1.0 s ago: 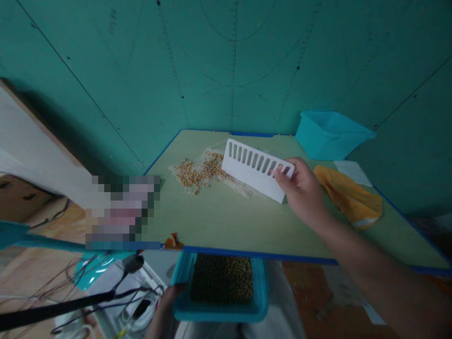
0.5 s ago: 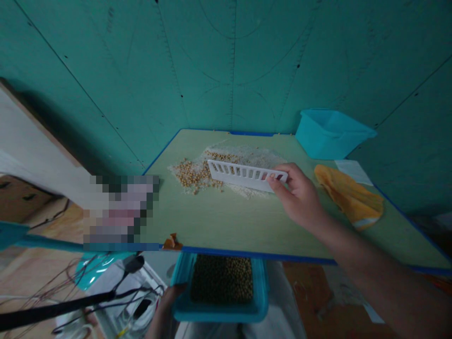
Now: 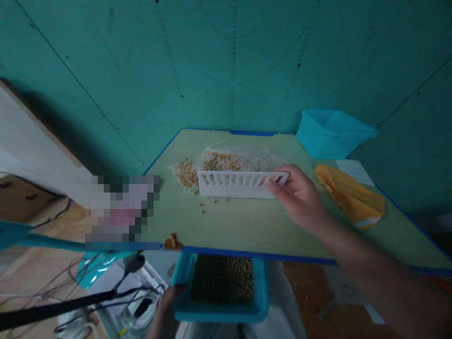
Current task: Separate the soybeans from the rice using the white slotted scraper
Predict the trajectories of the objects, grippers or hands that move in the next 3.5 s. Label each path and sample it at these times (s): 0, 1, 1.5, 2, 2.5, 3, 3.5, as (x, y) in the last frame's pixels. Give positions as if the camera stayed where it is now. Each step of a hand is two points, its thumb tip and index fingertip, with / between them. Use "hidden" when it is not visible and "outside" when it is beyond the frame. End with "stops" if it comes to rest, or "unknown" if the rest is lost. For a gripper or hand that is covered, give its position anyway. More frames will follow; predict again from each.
white slotted scraper: (242, 185) (220, 198) (218, 203) (219, 205) stops
teal tub with soybeans: (222, 285) (222, 286) (211, 285) (211, 286) (210, 287) (211, 287) hidden
left hand: (183, 289)/(176, 291) (186, 287)/(180, 291) (176, 294)/(169, 290) unknown
right hand: (268, 182)/(269, 180) (250, 198)/(251, 195) (250, 197)/(251, 195) (250, 198)/(253, 196) (251, 198)/(253, 195) stops

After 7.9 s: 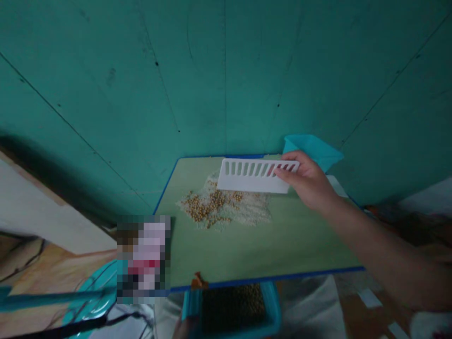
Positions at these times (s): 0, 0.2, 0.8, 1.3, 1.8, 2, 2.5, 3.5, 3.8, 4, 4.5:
white slotted scraper: (256, 176) (252, 194) (222, 207) (217, 208) (224, 211) (228, 214) (232, 214) (238, 203) (253, 204) (252, 201) (255, 205)
right hand: (272, 173)/(276, 165) (268, 189)/(272, 183) (239, 198)/(237, 193) (233, 198)/(232, 195) (240, 200)/(236, 201) (245, 199)/(241, 201) (250, 199)/(245, 200) (258, 197)/(254, 193) (269, 196)/(268, 189) stops

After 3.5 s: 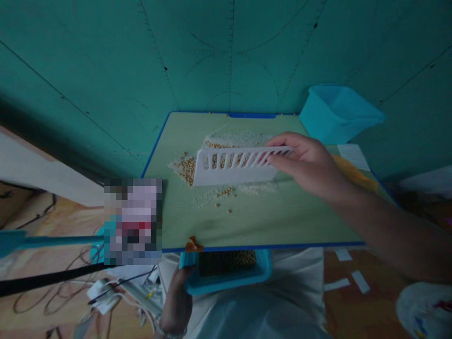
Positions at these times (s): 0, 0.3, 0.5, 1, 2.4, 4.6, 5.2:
white slotted scraper: (239, 166) (257, 170) (255, 166) (258, 171) (252, 187) (261, 192) (260, 197)
teal tub with soybeans: (225, 269) (228, 268) (229, 268) (230, 269) (229, 269) (232, 274) (237, 273)
left hand: (193, 261)/(195, 252) (195, 259)/(197, 249) (197, 260)/(198, 246) (197, 264)/(197, 248) (197, 262)/(198, 250) (201, 259)/(195, 252) (204, 260)/(198, 254)
right hand: (267, 160)/(261, 154) (279, 160)/(279, 151) (274, 155)/(277, 147) (276, 158)/(277, 151) (268, 173)/(266, 165) (275, 173)/(275, 166) (274, 176)/(274, 169)

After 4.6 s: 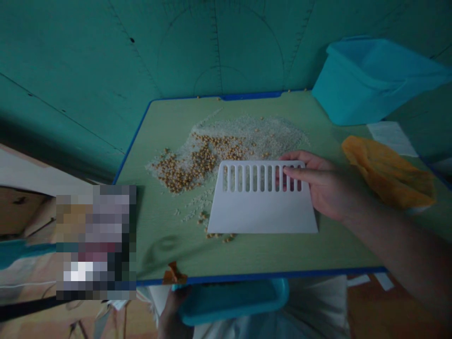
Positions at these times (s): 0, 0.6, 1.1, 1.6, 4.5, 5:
white slotted scraper: (263, 198) (263, 205) (264, 212) (265, 234) (249, 233) (251, 233)
teal tub with soybeans: (232, 299) (237, 299) (239, 301) (239, 309) (218, 300) (220, 299)
left hand: (191, 282)/(187, 270) (195, 284)/(189, 274) (195, 287)/(192, 274) (191, 300)/(193, 277) (178, 292)/(182, 271) (179, 295)/(181, 272)
right hand: (282, 170)/(282, 161) (282, 176)/(282, 165) (283, 182)/(282, 172) (284, 209)/(281, 195) (272, 218)/(264, 199) (274, 221)/(265, 213)

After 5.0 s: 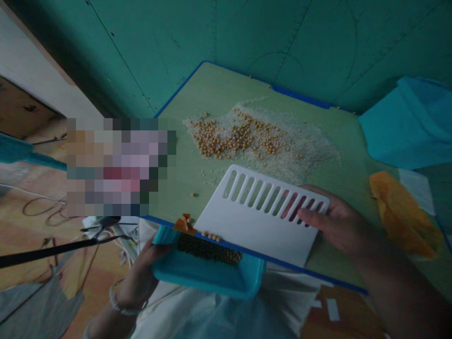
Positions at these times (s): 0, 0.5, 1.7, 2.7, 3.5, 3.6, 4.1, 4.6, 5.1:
white slotted scraper: (264, 216) (278, 187) (249, 189) (288, 221) (301, 188) (312, 185) (326, 172) (317, 229) (307, 188)
teal tub with soybeans: (209, 262) hidden (198, 260) (206, 263) (209, 260) stops
right hand: (294, 212)/(283, 204) (312, 187)/(308, 181) (276, 173)/(273, 168) (316, 230)/(320, 221) (326, 192)/(331, 190) (335, 189)/(340, 187) (357, 180)/(362, 175) (364, 259)/(347, 250) (350, 207)/(333, 200)

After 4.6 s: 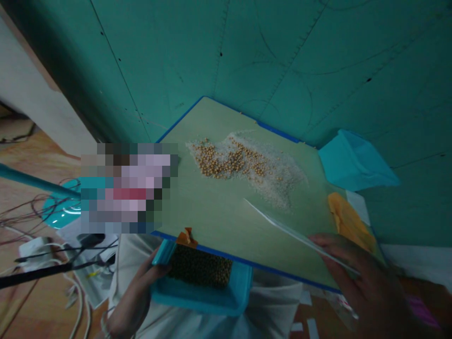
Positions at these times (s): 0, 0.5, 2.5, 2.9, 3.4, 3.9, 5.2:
white slotted scraper: (297, 237) (287, 205) (236, 173) (239, 190) (261, 213) (279, 243) (284, 277)
teal tub with soybeans: (201, 276) (201, 276) (204, 279) (206, 281) (204, 279) (215, 282) (225, 286)
left hand: (168, 260)/(172, 245) (167, 260)/(172, 247) (164, 262)/(171, 248) (168, 260)/(174, 251) (168, 260)/(173, 250) (180, 262)/(185, 249) (193, 263)/(198, 245)
right hand: (328, 257)/(317, 251) (317, 219)/(306, 214) (265, 177)/(257, 178) (273, 194)/(265, 197) (300, 218)/(292, 220) (326, 258)/(311, 254) (346, 297)/(324, 288)

